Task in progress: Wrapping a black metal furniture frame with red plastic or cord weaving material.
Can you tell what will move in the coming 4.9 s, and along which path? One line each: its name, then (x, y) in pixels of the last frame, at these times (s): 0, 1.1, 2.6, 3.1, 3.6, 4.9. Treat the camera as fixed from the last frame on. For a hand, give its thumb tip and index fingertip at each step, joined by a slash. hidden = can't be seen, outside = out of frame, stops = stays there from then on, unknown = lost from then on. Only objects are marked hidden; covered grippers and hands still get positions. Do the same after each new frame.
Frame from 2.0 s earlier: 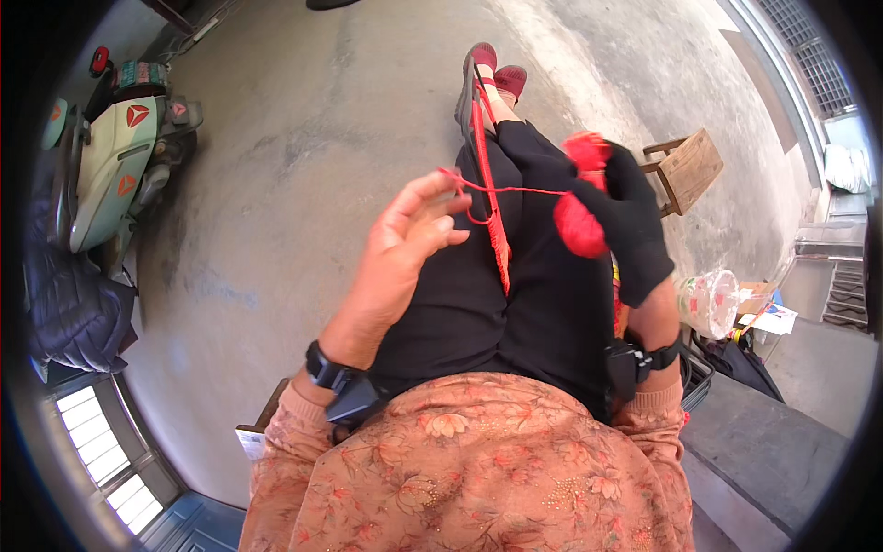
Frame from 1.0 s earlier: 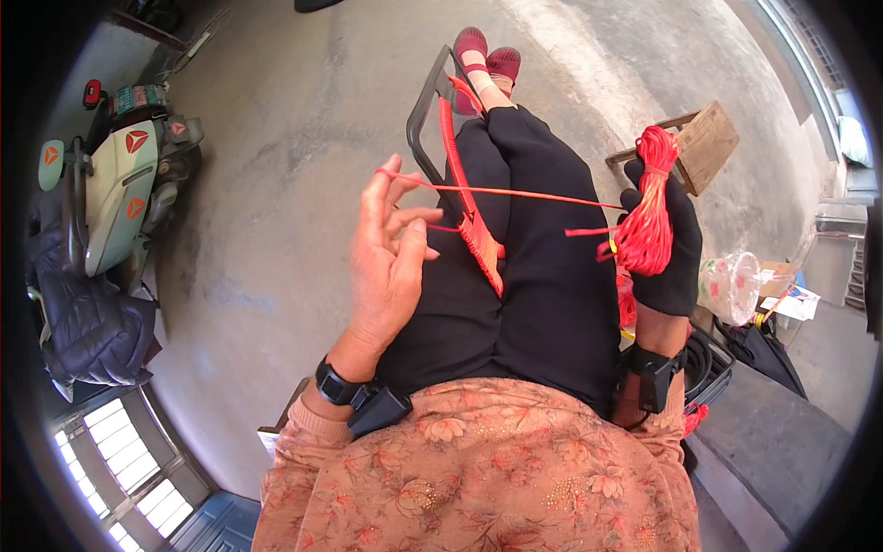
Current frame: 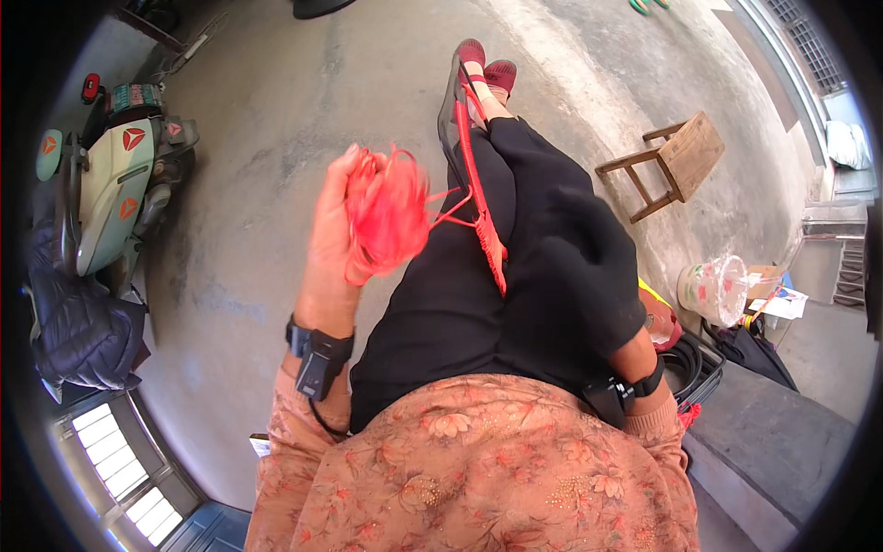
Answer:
bundle of red plastic cord: (388, 210) (339, 306) (443, 202) (420, 210) (401, 200) (541, 303)
left hand: (347, 155)/(370, 163) (369, 299)/(359, 258) (443, 219)/(442, 195) (422, 209)/(414, 192) (406, 214)/(397, 195) (388, 239)/(421, 223)
right hand: (544, 246)/(558, 196) (516, 347)/(506, 332) (493, 206)/(486, 188) (492, 208)/(483, 186) (507, 162)/(511, 148) (519, 299)/(514, 248)

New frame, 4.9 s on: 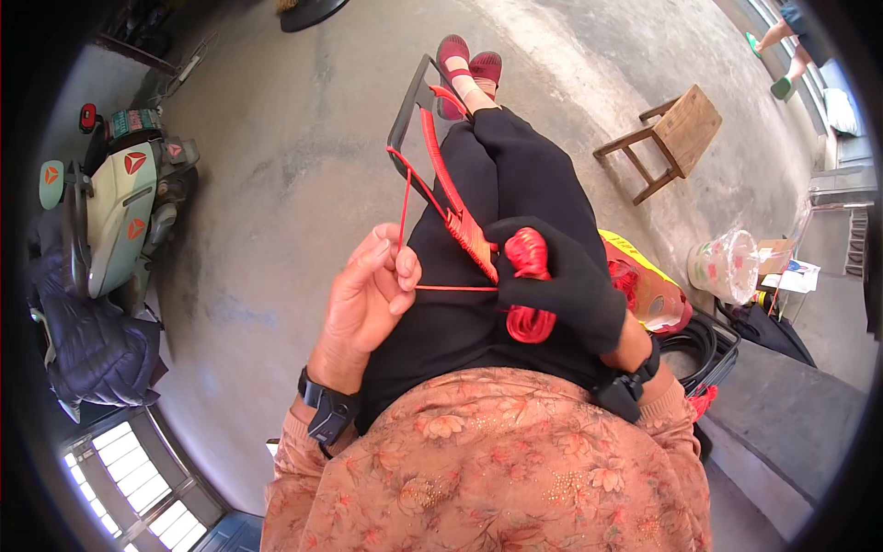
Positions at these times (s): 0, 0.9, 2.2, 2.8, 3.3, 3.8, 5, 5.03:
bundle of red plastic cord: (528, 286) (522, 268) (377, 171) (414, 266) (231, 381) (237, 484) (319, 191) (338, 190)
left hand: (368, 231)/(401, 214) (400, 324)/(410, 336) (324, 178)/(339, 151) (419, 289)/(417, 249) (193, 378)/(202, 360) (215, 512)/(220, 492) (328, 202)/(312, 175) (344, 199)/(331, 173)
right hand: (505, 283)/(498, 232) (508, 224)/(501, 206) (487, 201)/(492, 162) (425, 287)/(403, 217) (454, 359)/(451, 347) (395, 274)/(370, 246) (536, 165)/(525, 152) (520, 170)/(514, 164)

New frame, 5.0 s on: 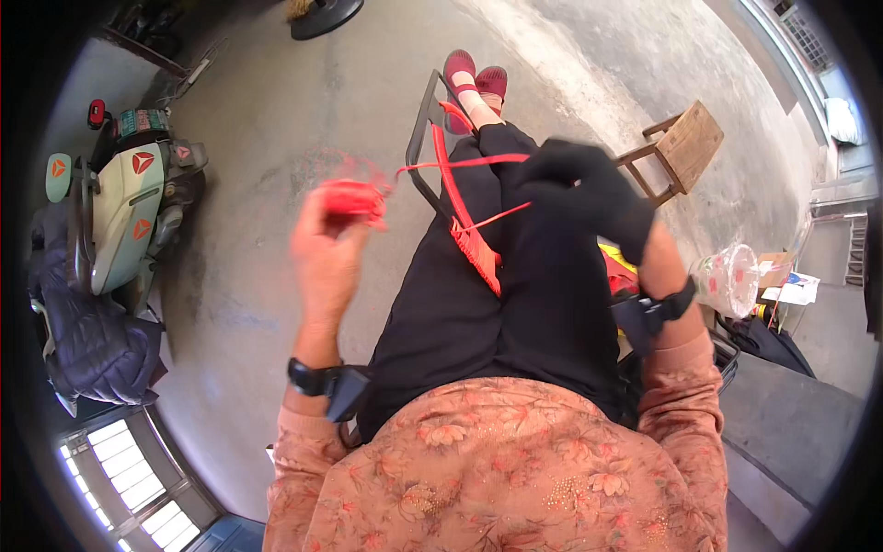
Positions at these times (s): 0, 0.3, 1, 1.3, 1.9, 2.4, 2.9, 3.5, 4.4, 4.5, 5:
bundle of red plastic cord: (352, 201) (450, 197) (639, 368) (602, 306) (474, 252) (479, 182) (334, 202) (350, 292) (387, 196) (419, 201) (413, 223)
left hand: (358, 211)/(345, 185) (445, 224)/(442, 195) (380, 223)/(429, 245) (424, 304)/(427, 331) (403, 362)/(414, 380) (426, 205)/(431, 178) (277, 197)/(307, 174) (356, 271)/(350, 257) (401, 217)/(401, 202) (420, 215)/(414, 199) (430, 227)/(418, 209)
right hand: (529, 188)/(523, 181) (471, 211)/(462, 176) (632, 366)/(603, 300) (582, 347)/(580, 284) (469, 267)/(476, 229) (480, 193)/(493, 136) (504, 208)/(522, 132) (494, 359)/(492, 347) (465, 214)/(453, 185) (458, 211)/(446, 181) (460, 213)/(453, 162)

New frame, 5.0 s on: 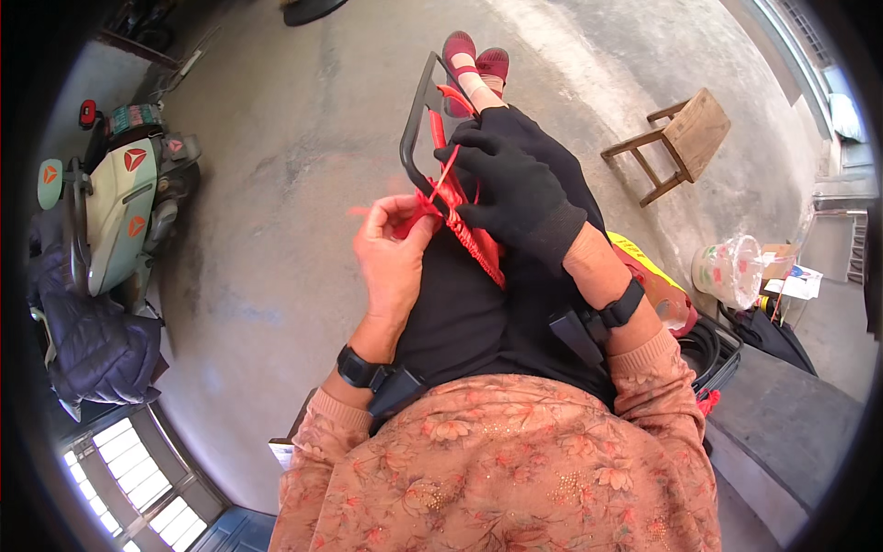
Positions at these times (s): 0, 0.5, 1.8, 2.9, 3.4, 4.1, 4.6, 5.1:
bundle of red plastic cord: (414, 213) (414, 204) (666, 266) (685, 200) (427, 199) (356, 307) (216, 551) (350, 298)
left hand: (431, 217)/(418, 198) (430, 218)/(418, 208) (436, 275)/(479, 284) (364, 309)/(382, 321) (433, 207)/(440, 188) (324, 279)/(348, 272) (157, 544)/(162, 539) (344, 291)/(336, 251)
right hand: (464, 203)/(456, 149) (463, 209)/(447, 154) (625, 273)/(613, 227) (703, 172)/(682, 151) (470, 206)/(452, 172) (516, 238)/(520, 181) (418, 279)/(380, 251) (527, 303)/(492, 300)

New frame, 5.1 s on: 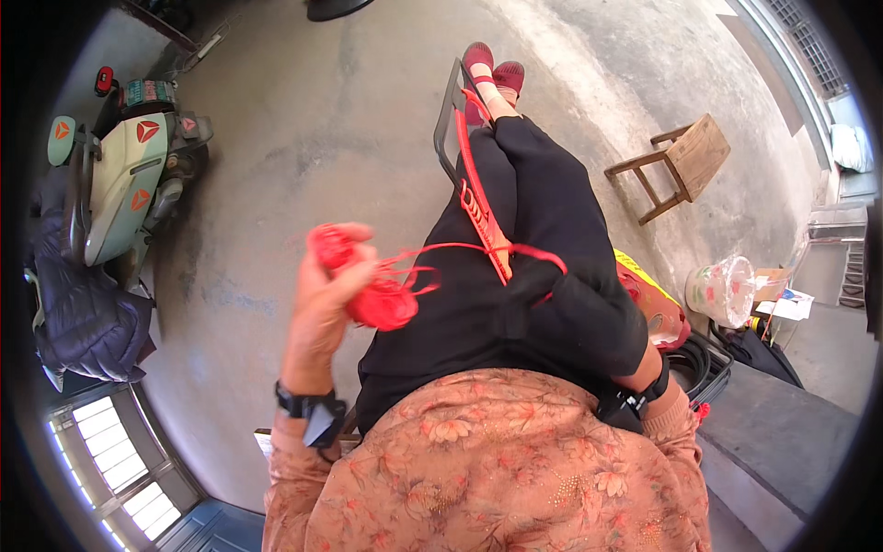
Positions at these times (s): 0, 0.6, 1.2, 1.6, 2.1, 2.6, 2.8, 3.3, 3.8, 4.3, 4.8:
bundle of red plastic cord: (364, 279) (397, 213) (461, 186) (625, 255) (517, 242) (538, 249) (579, 177) (434, 172) (186, 361) (456, 220) (355, 164)
left hand: (361, 270)/(354, 232) (399, 191)/(387, 156) (454, 205)/(437, 156) (460, 208)/(492, 203) (359, 307)/(390, 297) (375, 388)/(391, 392) (341, 292)/(380, 235) (387, 167)/(407, 159) (130, 348)/(151, 332) (481, 221)/(461, 205) (371, 194)/(367, 147)
right hand: (544, 285)/(509, 283) (624, 217)/(602, 191) (498, 194)/(497, 174) (629, 235)/(606, 202) (500, 251)/(509, 212) (516, 215)/(524, 194) (554, 162)/(572, 151) (518, 159)/(531, 117) (452, 311)/(447, 270) (563, 371)/(554, 372) (530, 165)/(531, 136)

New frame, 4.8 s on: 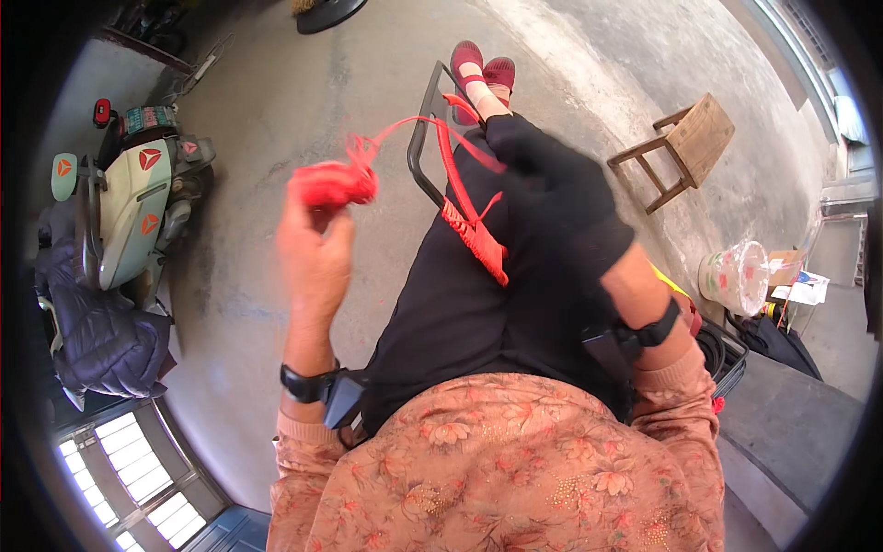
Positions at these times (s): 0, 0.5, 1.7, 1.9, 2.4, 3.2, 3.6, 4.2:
bundle of red plastic cord: (334, 185) (496, 143) (540, 206) (479, 162) (579, 164) (470, 241) (480, 249) (459, 254)
black metal frame partly wrapped in red: (450, 166) (450, 166) (450, 166) (450, 166) (450, 166) (436, 165) (430, 179) (420, 173)
left hand: (353, 212)/(344, 167) (394, 211)/(389, 180) (391, 227)/(392, 183) (406, 231)/(418, 193) (448, 249)/(474, 241) (389, 329)/(401, 336) (376, 310)/(388, 306) (402, 222)/(400, 224)
right hand: (507, 168)/(507, 138) (561, 141)/(545, 109) (581, 204)/(560, 165) (537, 200)/(516, 155) (621, 192)/(607, 158) (463, 254)/(475, 224) (475, 262)/(483, 227) (466, 275)/(472, 241)

